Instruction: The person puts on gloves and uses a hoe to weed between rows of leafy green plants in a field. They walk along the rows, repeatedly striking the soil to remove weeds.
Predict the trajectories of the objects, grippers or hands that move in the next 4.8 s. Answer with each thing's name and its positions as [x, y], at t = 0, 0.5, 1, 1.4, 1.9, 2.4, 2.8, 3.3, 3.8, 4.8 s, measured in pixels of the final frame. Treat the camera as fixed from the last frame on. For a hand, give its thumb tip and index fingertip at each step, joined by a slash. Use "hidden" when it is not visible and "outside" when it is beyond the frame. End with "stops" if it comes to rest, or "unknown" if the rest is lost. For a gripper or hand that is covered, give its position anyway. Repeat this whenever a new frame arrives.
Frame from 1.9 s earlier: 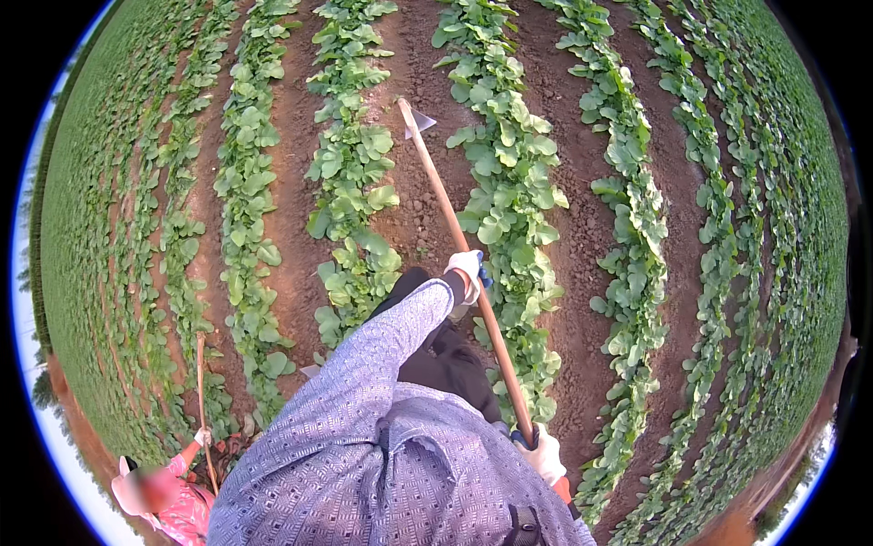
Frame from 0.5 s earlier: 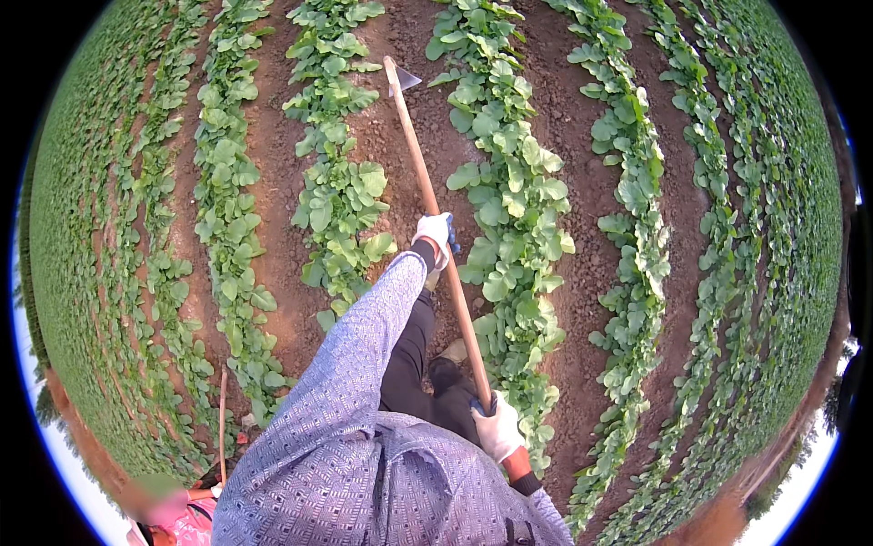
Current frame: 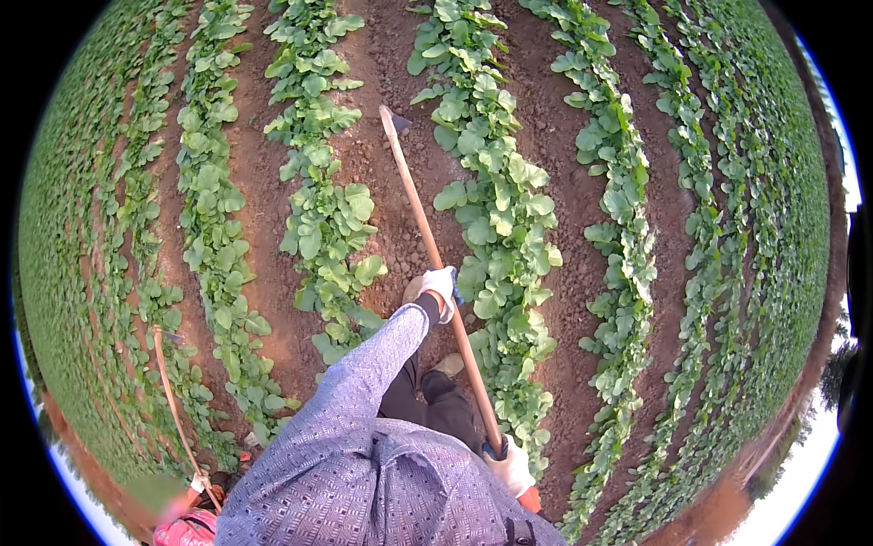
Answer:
long wooden-handled hoe: [434, 255] [449, 233] [420, 215] [409, 135] [414, 117] [406, 108] [414, 70] [393, 63] [399, 23] [385, 5]
left hand: [453, 265]/[451, 276] [468, 246]/[467, 255] [452, 239]/[450, 250] [429, 153]/[426, 163] [445, 154]/[444, 163] [429, 134]/[426, 137] [431, 89]/[427, 93] [413, 89]/[410, 93] [416, 46]/[414, 49] [412, 28]/[409, 31]
right hand: [484, 448]/[496, 440] [478, 445]/[490, 439] [502, 446]/[518, 432] [455, 303]/[472, 294] [505, 305]/[526, 293] [502, 341]/[512, 332] [437, 285]/[457, 285] [437, 227]/[458, 231] [416, 113]/[434, 123] [437, 74]/[451, 83]

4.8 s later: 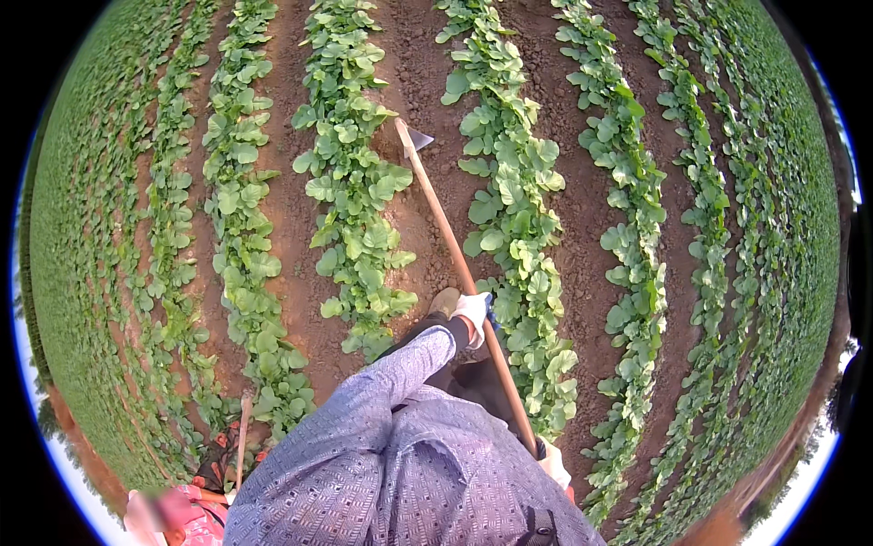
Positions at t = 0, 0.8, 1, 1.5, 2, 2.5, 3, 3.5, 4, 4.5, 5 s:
long wooden-handled hoe: [461, 265] [474, 157] [489, 136] [461, 133] [460, 82] [461, 141] [431, 32] [437, 39] [426, 21] [427, 30] outside
left hand: [488, 293]/[485, 302] [382, 204]/[387, 219] [416, 149]/[424, 164] [443, 132]/[450, 144] [470, 100]/[468, 104] [489, 170]/[487, 175] [446, 53]/[446, 57] [466, 59]/[467, 65] [447, 40]/[446, 42] [451, 49]/[448, 50] outside
right hand: [516, 454]/[523, 442] [533, 295]/[543, 300] [561, 271]/[574, 272] [542, 267]/[559, 267] [515, 258]/[532, 252] [522, 383]/[540, 381] [471, 129]/[484, 132] [507, 103]/[523, 108] [510, 67]/[527, 75] [521, 59]/[526, 72] outside/[450, 3]

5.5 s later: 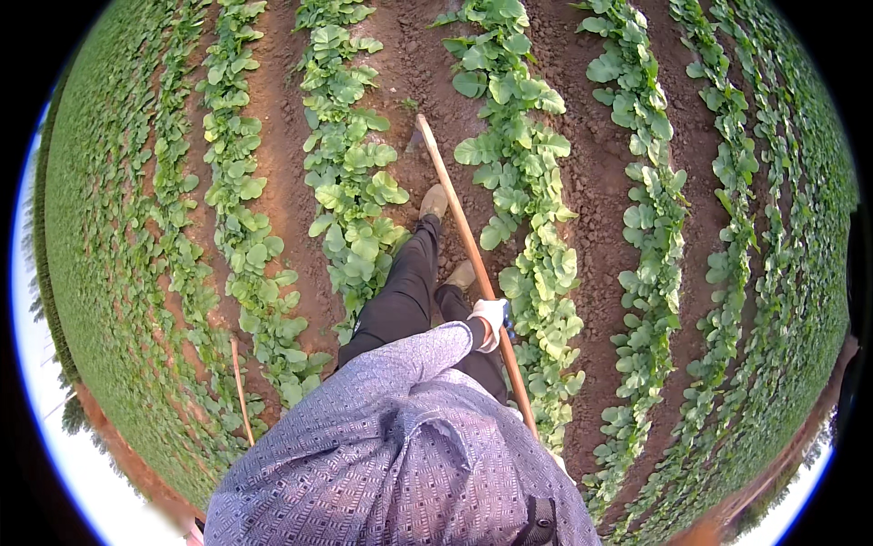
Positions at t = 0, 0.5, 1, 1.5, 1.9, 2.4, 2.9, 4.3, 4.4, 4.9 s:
long wooden-handled hoe: [477, 263] [448, 197] [462, 253] [469, 187] [474, 240] [451, 187] [453, 183] [408, 100] [401, 92] [396, 100]
left hand: [505, 298]/[504, 308] [466, 212]/[463, 221] [503, 322]/[502, 329] [496, 218]/[498, 227] [505, 311]/[506, 319] [474, 206]/[475, 215] [479, 205]/[481, 213] [437, 115]/[435, 123] [427, 105]/[425, 113] [421, 113]/[418, 121]
right hand: [523, 462]/[524, 453] [482, 383]/[486, 378] [524, 475]/[535, 463] [501, 412]/[519, 405] [499, 456]/[517, 451] [487, 402]/[508, 392] [497, 417]/[513, 407] [489, 298]/[497, 292] [476, 289]/[485, 284] [475, 299]/[479, 294]

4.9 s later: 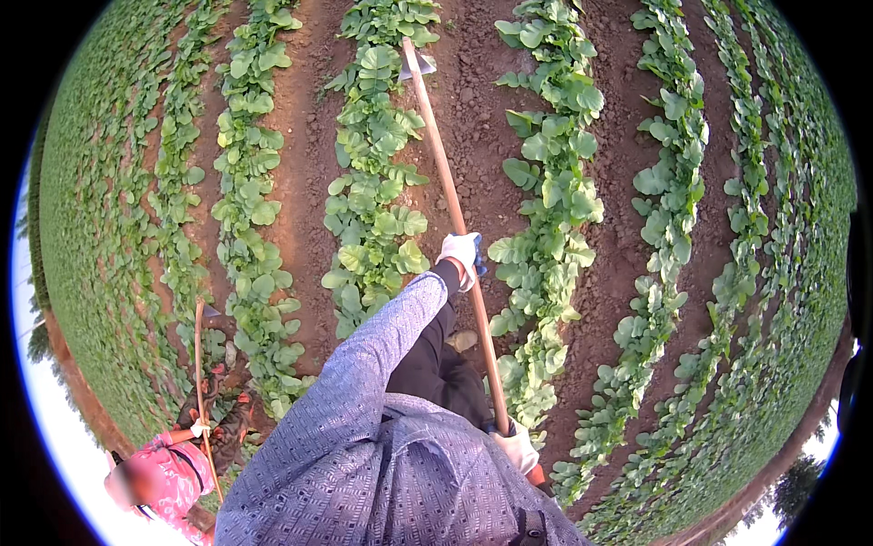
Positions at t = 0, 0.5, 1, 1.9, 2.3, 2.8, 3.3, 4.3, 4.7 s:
long wooden-handled hoe: [456, 214] [454, 218] [483, 262] [497, 104] [515, 120] [519, 58] [520, 65] [480, 17] [489, 67]
left hand: [477, 232]/[472, 242] [475, 232]/[470, 242] [516, 307]/[510, 317] [512, 137]/[498, 142] [533, 154]/[521, 160] [538, 77]/[537, 85] [540, 87]/[539, 92] [493, 34]/[488, 38] [514, 90]/[510, 96]
right hand: [488, 435]/[491, 427] [484, 429]/[486, 420] [530, 487]/[530, 479] [496, 268]/[503, 272] [550, 369]/[556, 367] [546, 306]/[563, 303] [534, 305]/[547, 308] [504, 184]/[512, 183] [546, 281]/[553, 282]

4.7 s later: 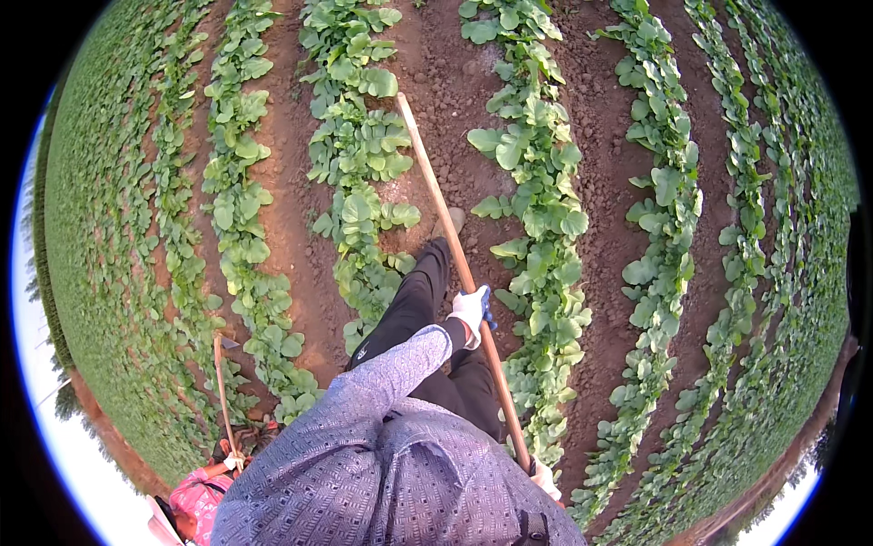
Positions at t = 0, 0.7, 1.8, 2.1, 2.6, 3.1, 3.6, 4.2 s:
long wooden-handled hoe: [461, 263] [455, 138] [471, 84] [459, 71] [471, 108] [451, 74] [445, 68] [437, 70]
left hand: [487, 285]/[484, 295] [476, 156]/[473, 166] [502, 116]/[500, 126] [475, 94]/[472, 99] [494, 114]/[491, 120] [461, 64]/[463, 68] [471, 78]/[475, 82] [475, 87]/[479, 96]
right hand: [509, 469]/[517, 461] [491, 349]/[504, 343] [517, 251]/[536, 254] [511, 253]/[527, 257] [492, 422]/[518, 421] [496, 104]/[503, 108] [503, 51]/[510, 59] [471, 19]/[464, 24]

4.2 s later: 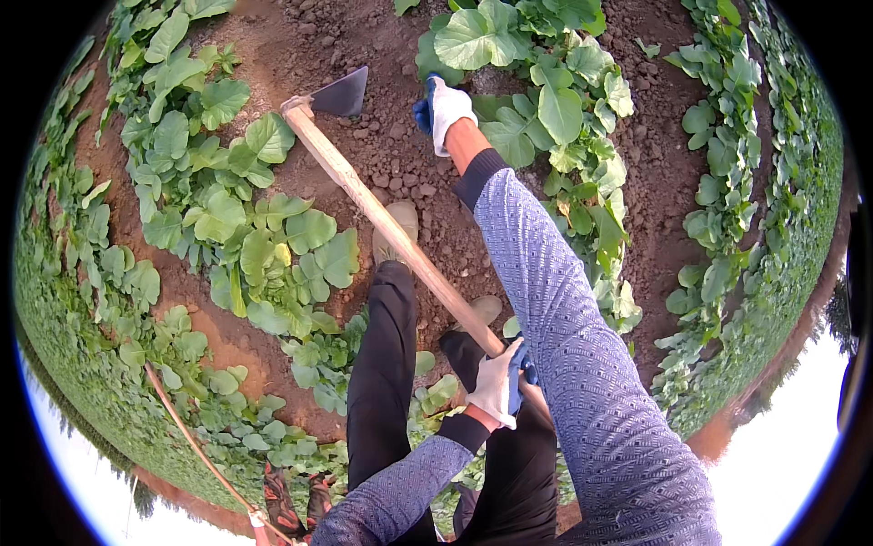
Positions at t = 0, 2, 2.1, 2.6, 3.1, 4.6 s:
long wooden-handled hoe: [426, 268] [449, 367] [457, 348] [102, 134] [376, 377] hidden
left hand: [524, 348]/[527, 344] [503, 366]/[499, 381] [499, 347]/[497, 364] [247, 78]/[249, 120] [525, 354]/[526, 396] unknown
right hand: [434, 74]/[424, 94] outside outside outside outside unknown

